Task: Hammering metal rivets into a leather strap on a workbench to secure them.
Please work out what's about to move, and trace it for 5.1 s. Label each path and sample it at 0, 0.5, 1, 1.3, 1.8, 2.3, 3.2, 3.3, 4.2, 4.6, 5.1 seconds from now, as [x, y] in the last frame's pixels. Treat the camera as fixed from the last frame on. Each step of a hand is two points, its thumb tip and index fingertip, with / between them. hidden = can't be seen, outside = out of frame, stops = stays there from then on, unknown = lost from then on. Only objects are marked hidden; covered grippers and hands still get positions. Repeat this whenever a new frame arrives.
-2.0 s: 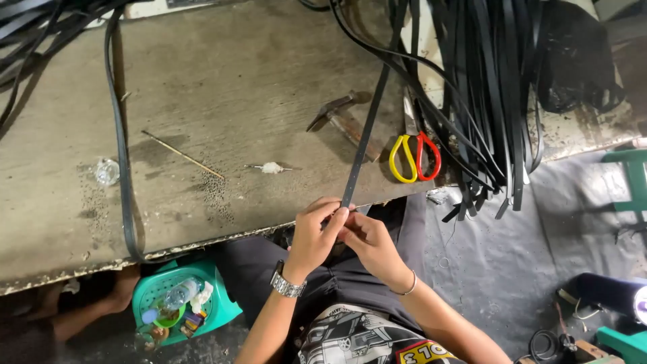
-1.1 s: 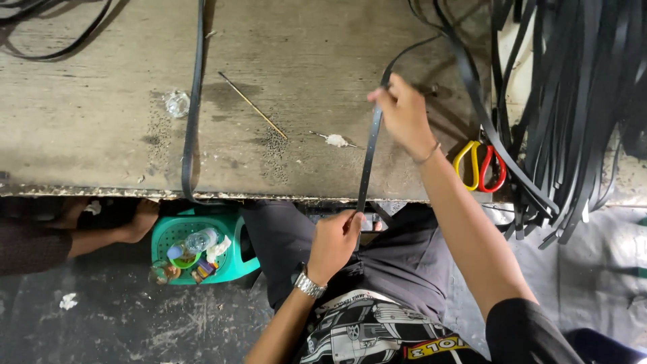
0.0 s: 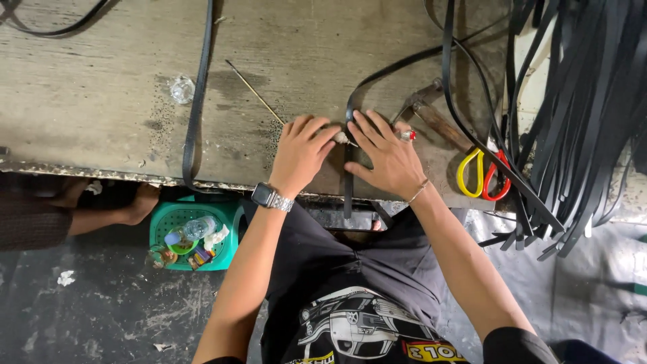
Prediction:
small metal punch with white wrapping: [341, 136] [323, 125] [293, 119] [296, 121] [305, 124] [315, 125] [338, 124] [339, 125] [348, 135] [350, 139] [353, 139]
left hand: [332, 140]/[338, 128] [321, 132]/[325, 118] [292, 123]/[291, 109] [296, 124]/[296, 113] [306, 126]/[305, 118] [320, 130]/[318, 117] [342, 129]/[343, 118] [341, 129]/[344, 117] [355, 140]/[355, 125] [355, 144]/[354, 129] [356, 146]/[354, 131]
right hand: [342, 164]/[349, 124] [339, 180]/[352, 130] [345, 165]/[352, 120] [341, 180]/[354, 128] [339, 180]/[351, 135] [339, 182]/[343, 127] [341, 177]/[347, 121] [341, 175]/[348, 121] [341, 177]/[350, 126] [371, 149]/[372, 123] [415, 134]/[431, 130]

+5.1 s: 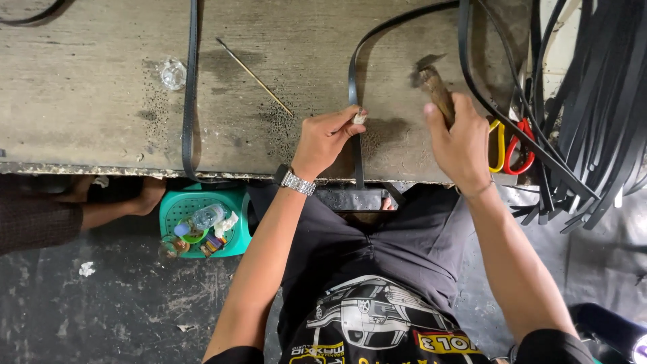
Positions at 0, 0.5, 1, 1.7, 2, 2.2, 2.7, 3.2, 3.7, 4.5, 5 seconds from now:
long black leather strap: [352, 79] [348, 83] [351, 81] [350, 84] stops
wooden-handled hammer: [438, 91] [402, 110] [439, 86] [437, 91] [437, 91] [437, 91] [437, 91] [437, 91] [441, 88] [430, 98] [442, 90]
small metal punch with white wrapping: [360, 117] [359, 118] [360, 120] [337, 104] [343, 106] [345, 106] [347, 107] [354, 112] stops
left hand: [364, 126]/[361, 109] [366, 129]/[362, 111] [368, 129]/[363, 112] [340, 109]/[341, 95] [346, 111]/[346, 95] [351, 111]/[349, 95] [355, 112]/[355, 98] [360, 118]/[358, 104] [361, 123]/[364, 110] [361, 123]/[365, 108] [362, 123]/[358, 105]
right hand: [428, 107]/[445, 102] [400, 136]/[415, 121] [436, 103]/[450, 84] [350, 150]/[354, 111] [350, 150]/[356, 114] [349, 150]/[357, 115] [350, 150]/[357, 116] [351, 148]/[364, 109] [432, 101]/[448, 107] [429, 125]/[449, 121] [383, 126]/[384, 104]

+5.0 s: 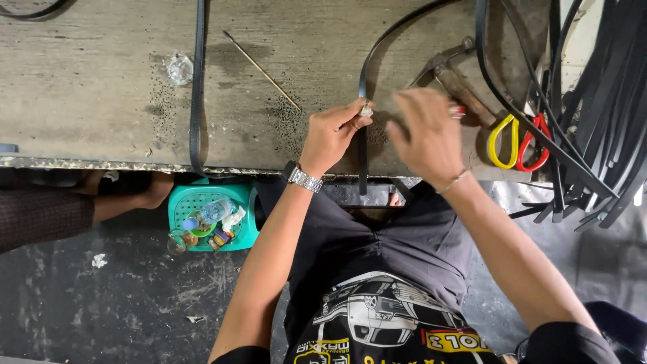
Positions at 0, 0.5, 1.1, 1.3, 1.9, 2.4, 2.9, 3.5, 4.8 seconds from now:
long black leather strap: [363, 81] [360, 85] [361, 83] [361, 84] [363, 84] [365, 81] [364, 86] [367, 83] [387, 80]
wooden-handled hammer: [455, 85] [455, 85] [455, 85] [455, 85] [452, 79] [400, 108] [431, 93] [455, 92] [455, 92]
small metal punch with white wrapping: [366, 110] [344, 93] [353, 97] [353, 97] [362, 105] [363, 109] [364, 110] [364, 108] [328, 120]
left hand: [371, 118]/[367, 99] [347, 99]/[347, 83] [358, 101]/[356, 85] [359, 101]/[358, 86] [363, 110]/[364, 91] [369, 115]/[368, 95] [370, 117]/[370, 101] [368, 115]/[367, 97] [354, 120]/[339, 128]
right hand: [393, 121]/[394, 98] [358, 143]/[364, 110] [357, 143]/[365, 114] [357, 143]/[366, 114] [446, 95]/[469, 89] [401, 132]/[415, 111] [427, 118]/[444, 98] [365, 133]/[374, 102] [375, 177]/[375, 174]

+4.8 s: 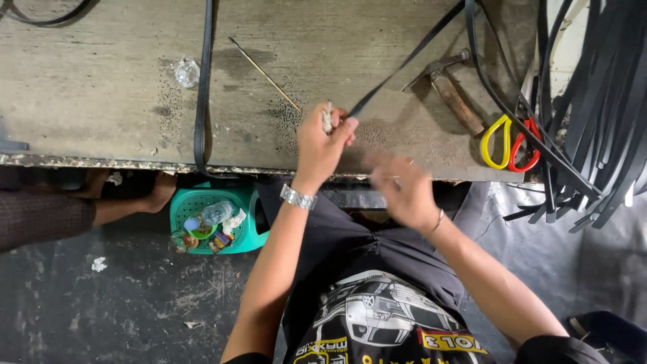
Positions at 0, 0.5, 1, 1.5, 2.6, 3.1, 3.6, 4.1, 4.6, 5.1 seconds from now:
long black leather strap: [384, 83] [359, 98] [349, 102] [360, 99] [358, 82] [358, 83] [358, 84] [358, 86] stops
wooden-handled hammer: [449, 93] [449, 93] [449, 93] [449, 93] [449, 93] [449, 93] [449, 93] [449, 93] [451, 86] [398, 108]
small metal punch with white wrapping: [328, 120] [339, 165] [343, 154] [318, 127] [349, 95] [350, 96] [351, 97] [359, 106] [362, 109] [363, 113]
left hand: [353, 120]/[339, 128] [364, 158]/[346, 175] [355, 156]/[345, 166] [323, 133]/[329, 122] [353, 99]/[355, 83] [351, 101]/[353, 84] [352, 101]/[354, 85] [365, 111]/[366, 95] [365, 115]/[368, 100] [365, 118]/[368, 102]
right hand: [373, 175]/[372, 172] [345, 78]/[334, 88] [362, 100]/[345, 83] [350, 150]/[356, 108] [348, 150]/[359, 104] [347, 149]/[359, 103] [347, 149]/[360, 102] [362, 131]/[367, 99] [444, 98]/[463, 92] [394, 129]/[410, 109]

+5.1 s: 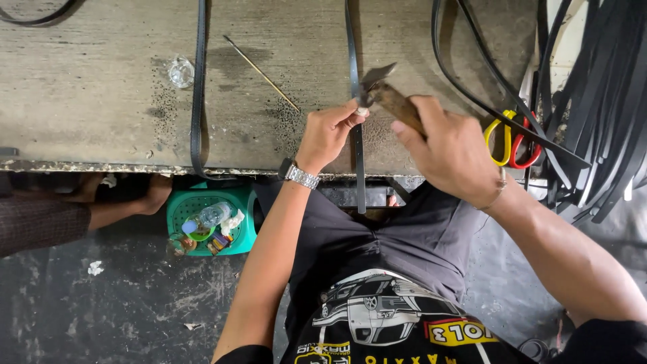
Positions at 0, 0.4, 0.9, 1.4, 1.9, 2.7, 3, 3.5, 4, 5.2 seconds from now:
wooden-handled hammer: [399, 106] [417, 95] [434, 78] [440, 87] [440, 87] [440, 87] [435, 84] [393, 109] [428, 95] [426, 97]
small metal punch with white wrapping: [362, 111] [363, 112] [360, 108] [338, 99] [347, 102] [354, 104] [357, 108] [360, 112] [361, 112] [343, 98]
left hand: [365, 116]/[367, 100] [363, 118]/[366, 99] [367, 115]/[366, 96] [337, 102]/[342, 89] [351, 105]/[354, 92] [362, 110]/[363, 96] [363, 113]/[364, 100] [364, 118]/[365, 102] [364, 118]/[365, 101] [344, 102]/[348, 90]
right hand: [395, 127]/[410, 107] [411, 118]/[425, 101] [407, 109]/[411, 82] [353, 142]/[356, 111] [354, 145]/[362, 114] [367, 132]/[378, 111] [431, 94]/[454, 87] [395, 132]/[417, 123] [431, 120]/[443, 129] [346, 147]/[358, 110]

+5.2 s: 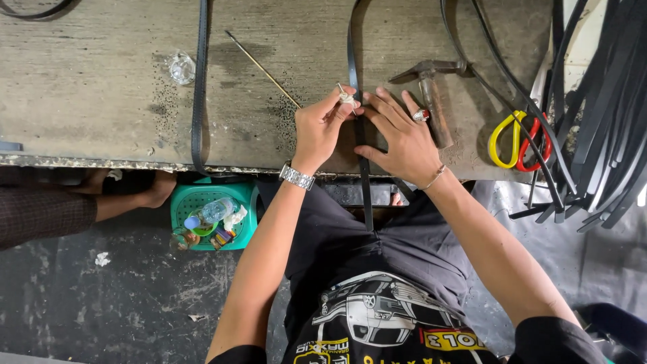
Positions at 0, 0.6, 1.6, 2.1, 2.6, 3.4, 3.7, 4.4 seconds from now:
wooden-handled hammer: [432, 97] [432, 97] [403, 105] [440, 80] [450, 92] [450, 92] [450, 92] [434, 91]
small metal punch with white wrapping: [347, 98] [351, 100] [362, 112] [362, 112] [356, 109] [350, 102] [351, 103] [364, 112]
left hand: [348, 102]/[352, 89] [356, 106]/[359, 92] [362, 117]/[365, 100] [364, 117]/[368, 102] [361, 113]/[362, 99] [355, 108]/[358, 93] [356, 108]/[360, 93] [367, 119]/[369, 102]
right hand: [349, 148]/[362, 110] [351, 148]/[364, 111] [401, 128]/[418, 113] [433, 101]/[454, 84] [356, 129]/[364, 109] [358, 148]/[364, 118] [358, 147]/[365, 118] [431, 112]/[452, 119]

